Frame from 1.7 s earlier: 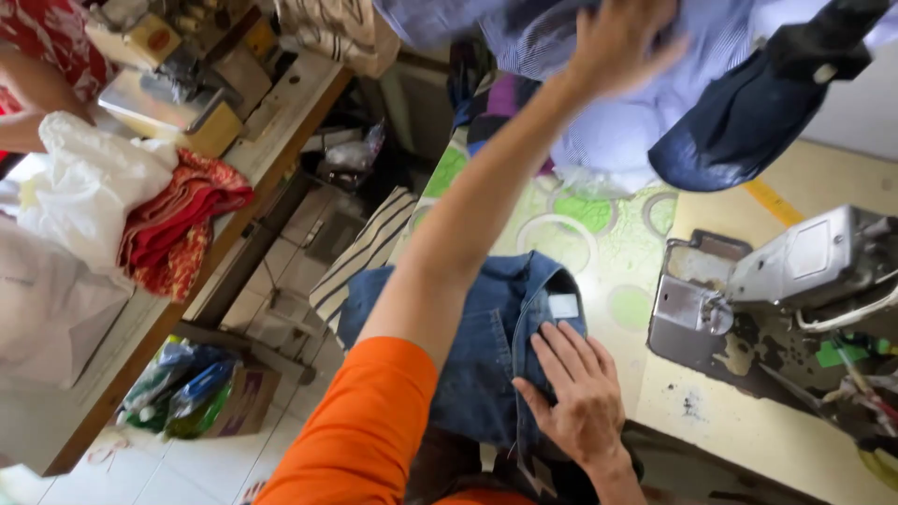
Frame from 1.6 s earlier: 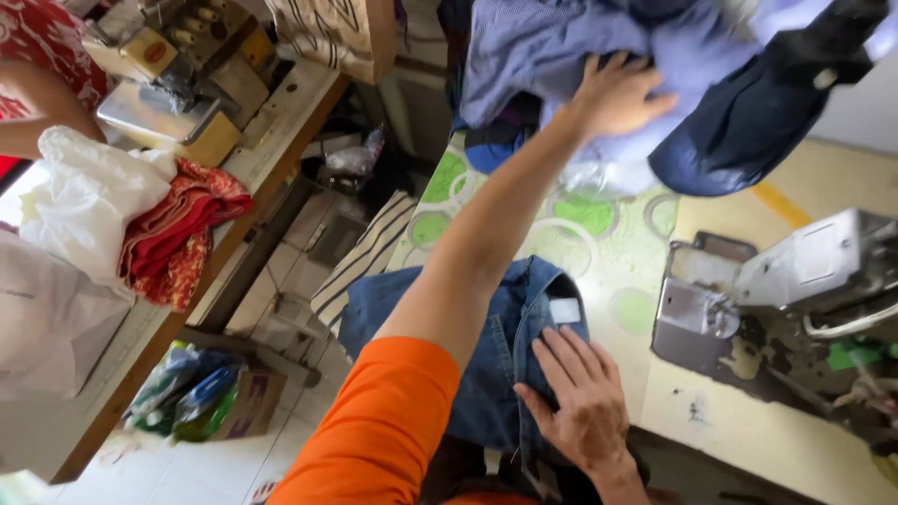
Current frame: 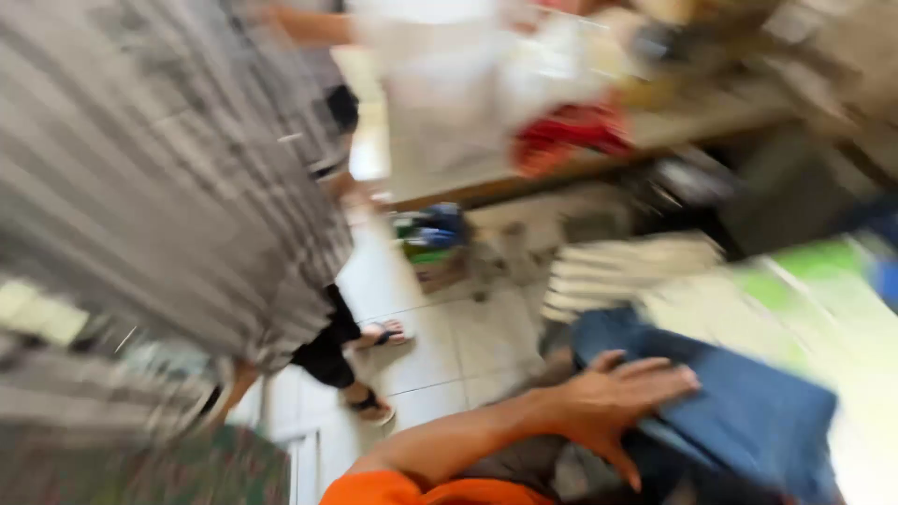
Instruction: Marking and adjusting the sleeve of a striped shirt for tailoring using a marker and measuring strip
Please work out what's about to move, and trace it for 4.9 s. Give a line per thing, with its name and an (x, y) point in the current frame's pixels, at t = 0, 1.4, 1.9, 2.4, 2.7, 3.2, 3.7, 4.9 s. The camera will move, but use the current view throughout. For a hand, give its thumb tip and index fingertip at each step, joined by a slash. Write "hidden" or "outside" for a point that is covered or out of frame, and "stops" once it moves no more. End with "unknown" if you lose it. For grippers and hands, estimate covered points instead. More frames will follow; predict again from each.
blue denim jeans: (730, 407) (797, 317) (653, 354) (524, 388) stops
red marking pencil: hidden hidden hidden hidden (527, 338) (483, 349) (495, 346) (480, 344)
left hand: (644, 492)/(712, 403) (766, 290)/(773, 245) (567, 358)/(570, 325) (378, 356)/(368, 336) (303, 367)/(304, 358) (240, 371)/(237, 362) (222, 342)/(220, 331) (242, 359)/(248, 356)

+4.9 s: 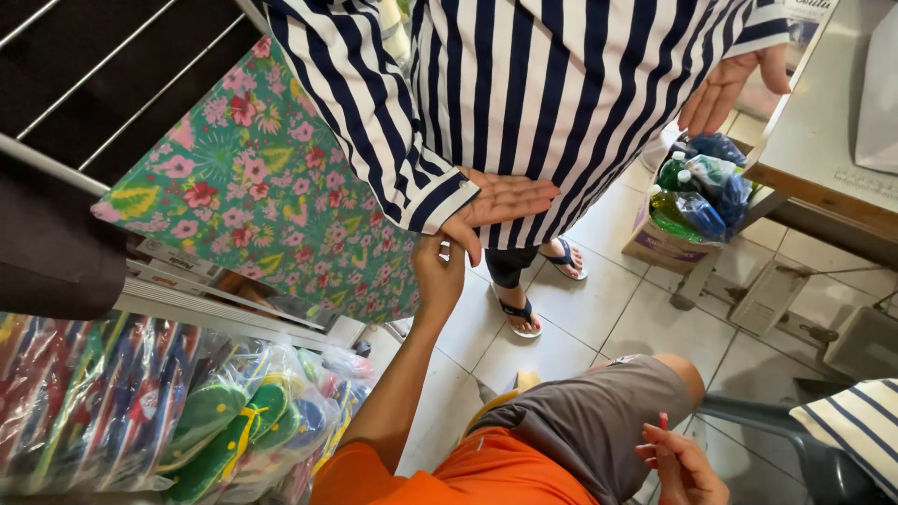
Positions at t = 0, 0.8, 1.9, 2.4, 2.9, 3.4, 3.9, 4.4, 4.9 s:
red marking pencil: (664, 425) (674, 442) (680, 415) (564, 256) (526, 224) (498, 181) (495, 182) (502, 183) (503, 186)
left hand: (453, 244)/(459, 245) (465, 241)/(468, 243) (475, 243)/(482, 227) (503, 211)/(502, 213) (501, 192)/(498, 188) (499, 194)/(494, 182) (498, 188)/(493, 177) (498, 180)/(493, 170) (500, 176)/(494, 167)
right hand: (660, 441)/(647, 431) (672, 458)/(656, 450) (673, 429)/(661, 418) (566, 276)/(577, 252) (521, 217)/(520, 211) (499, 186)/(498, 183) (499, 189)/(498, 186) (505, 190)/(500, 186) (507, 199)/(504, 198)

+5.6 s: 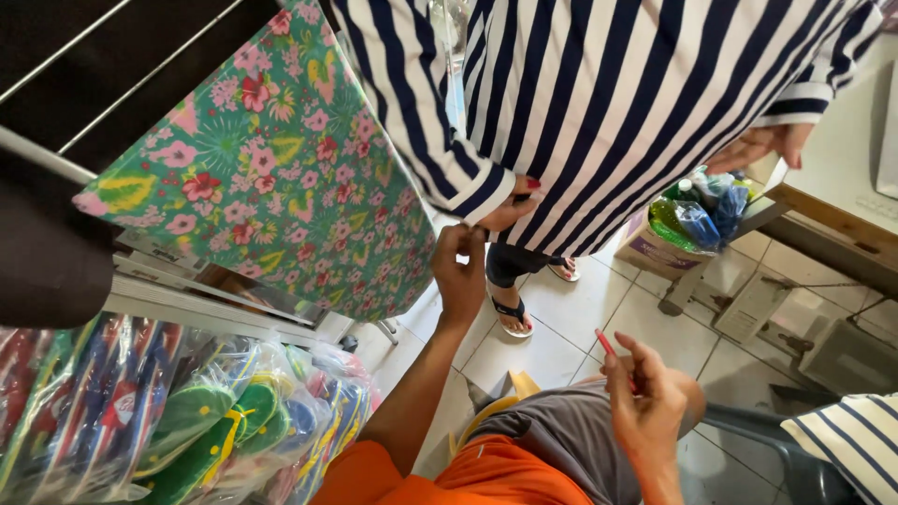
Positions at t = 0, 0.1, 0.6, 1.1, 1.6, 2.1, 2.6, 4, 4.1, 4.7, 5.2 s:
red marking pencil: (609, 349) (605, 368) (602, 408) (615, 364) (593, 291) (585, 312) (577, 231) (591, 243) (594, 243) (580, 229) (593, 241)
left hand: (475, 234)/(477, 228) (474, 244)/(477, 246) (483, 255)/(489, 250) (499, 260)/(505, 249) (503, 265)/(508, 258) (511, 265)/(520, 255) (504, 258)/(511, 245) (535, 204)/(532, 241) (536, 209)/(531, 239) (505, 205)/(511, 244) (506, 201)/(498, 216)
right hand: (613, 358)/(617, 342) (613, 379)/(615, 354) (603, 416)/(599, 403) (589, 338)/(590, 363) (570, 273)/(557, 281) (560, 289)/(548, 297) (556, 207)/(536, 234) (560, 216)/(568, 254) (561, 216)/(573, 255) (539, 206)/(554, 244) (548, 219)/(571, 251)

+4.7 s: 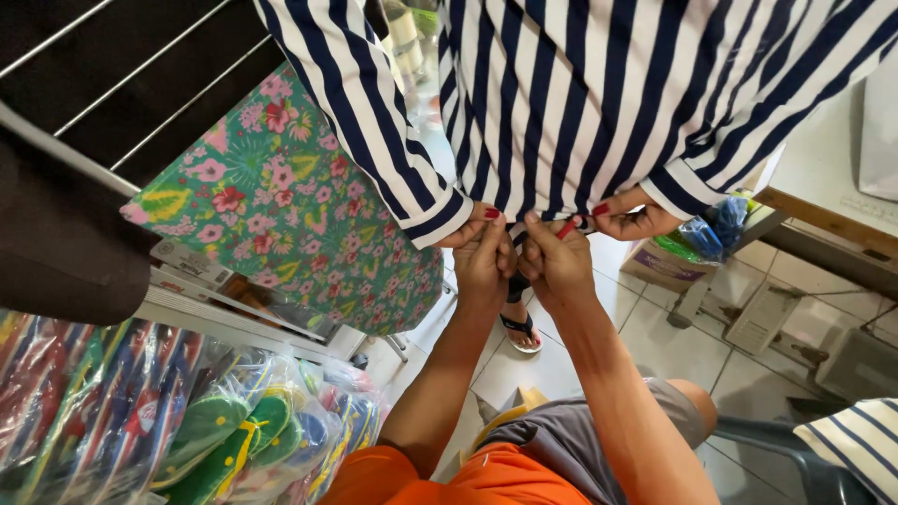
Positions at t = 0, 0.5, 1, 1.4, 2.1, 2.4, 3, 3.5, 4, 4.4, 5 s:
red marking pencil: (565, 230) (576, 240) (566, 239) (553, 242) (546, 224) (556, 217) (557, 323) (558, 384) (556, 388) (559, 388) (622, 395)
left hand: (496, 211)/(503, 247) (495, 205)/(489, 220) (486, 207)/(488, 214) (471, 204)/(471, 204) (480, 187)/(480, 196) (469, 188)/(468, 195) (484, 264)/(438, 241) (432, 252)/(430, 244) (455, 238)/(461, 234) (459, 224)/(468, 217) (502, 209)/(532, 187)
right hand: (527, 210)/(542, 245) (535, 221)/(557, 250) (526, 224)/(545, 252) (521, 226)/(534, 258) (526, 205)/(528, 233) (529, 199)/(530, 229) (567, 336)/(548, 337) (560, 387)/(551, 382) (557, 389)/(550, 385) (562, 387)/(554, 383) (620, 395)/(616, 385)

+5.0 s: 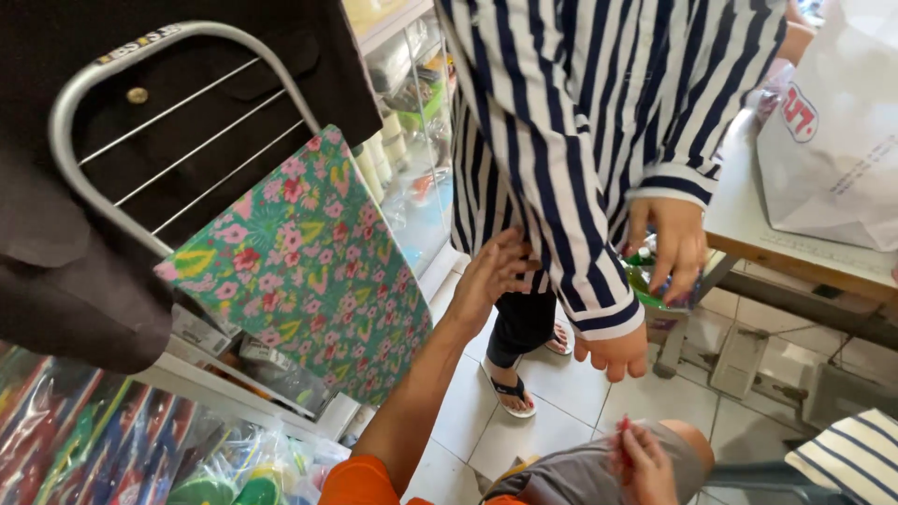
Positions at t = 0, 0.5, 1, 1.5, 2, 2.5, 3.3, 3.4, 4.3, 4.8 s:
red marking pencil: (623, 429) (743, 439) (655, 451) (649, 454) (654, 455) (665, 462) (674, 345) (664, 348) (565, 363) (483, 369)
left hand: (494, 243)/(515, 229) (519, 251)/(553, 241) (505, 272)/(525, 270) (510, 278)/(533, 276) (520, 275)/(541, 271) (556, 262)/(578, 261) (548, 263)/(529, 238) (553, 258)/(534, 229) (543, 271)/(494, 221) (474, 280)/(455, 240)
right hand: (621, 429)/(616, 420) (721, 423)/(718, 438) (640, 441)/(646, 461) (630, 445)/(635, 463) (633, 447)/(645, 470) (648, 453)/(648, 465) (667, 349)/(649, 304) (652, 347)/(636, 304) (565, 368)/(546, 322) (481, 373)/(467, 340)

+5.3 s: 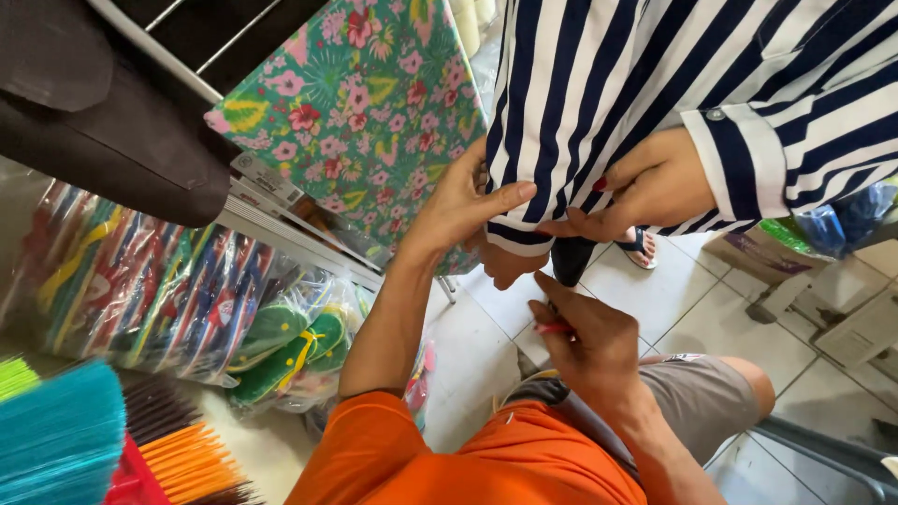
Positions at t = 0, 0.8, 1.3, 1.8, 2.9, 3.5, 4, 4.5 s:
red marking pencil: (553, 328) (592, 288) (587, 253) (608, 233) (585, 249) (639, 257) (660, 296) (681, 370)
left hand: (541, 189)/(527, 148) (528, 219)/(531, 213) (517, 201)/(533, 195) (503, 177)/(520, 182) (507, 194)/(518, 191) (525, 169)/(530, 144) (494, 177)/(508, 159) (525, 223)/(522, 177)
right hand: (526, 310)/(530, 283) (578, 250)/(580, 245) (572, 215)/(587, 194) (620, 183)/(610, 195) (600, 211)/(583, 212) (619, 211)/(598, 202) (636, 242)/(608, 238) (658, 329)/(643, 321)

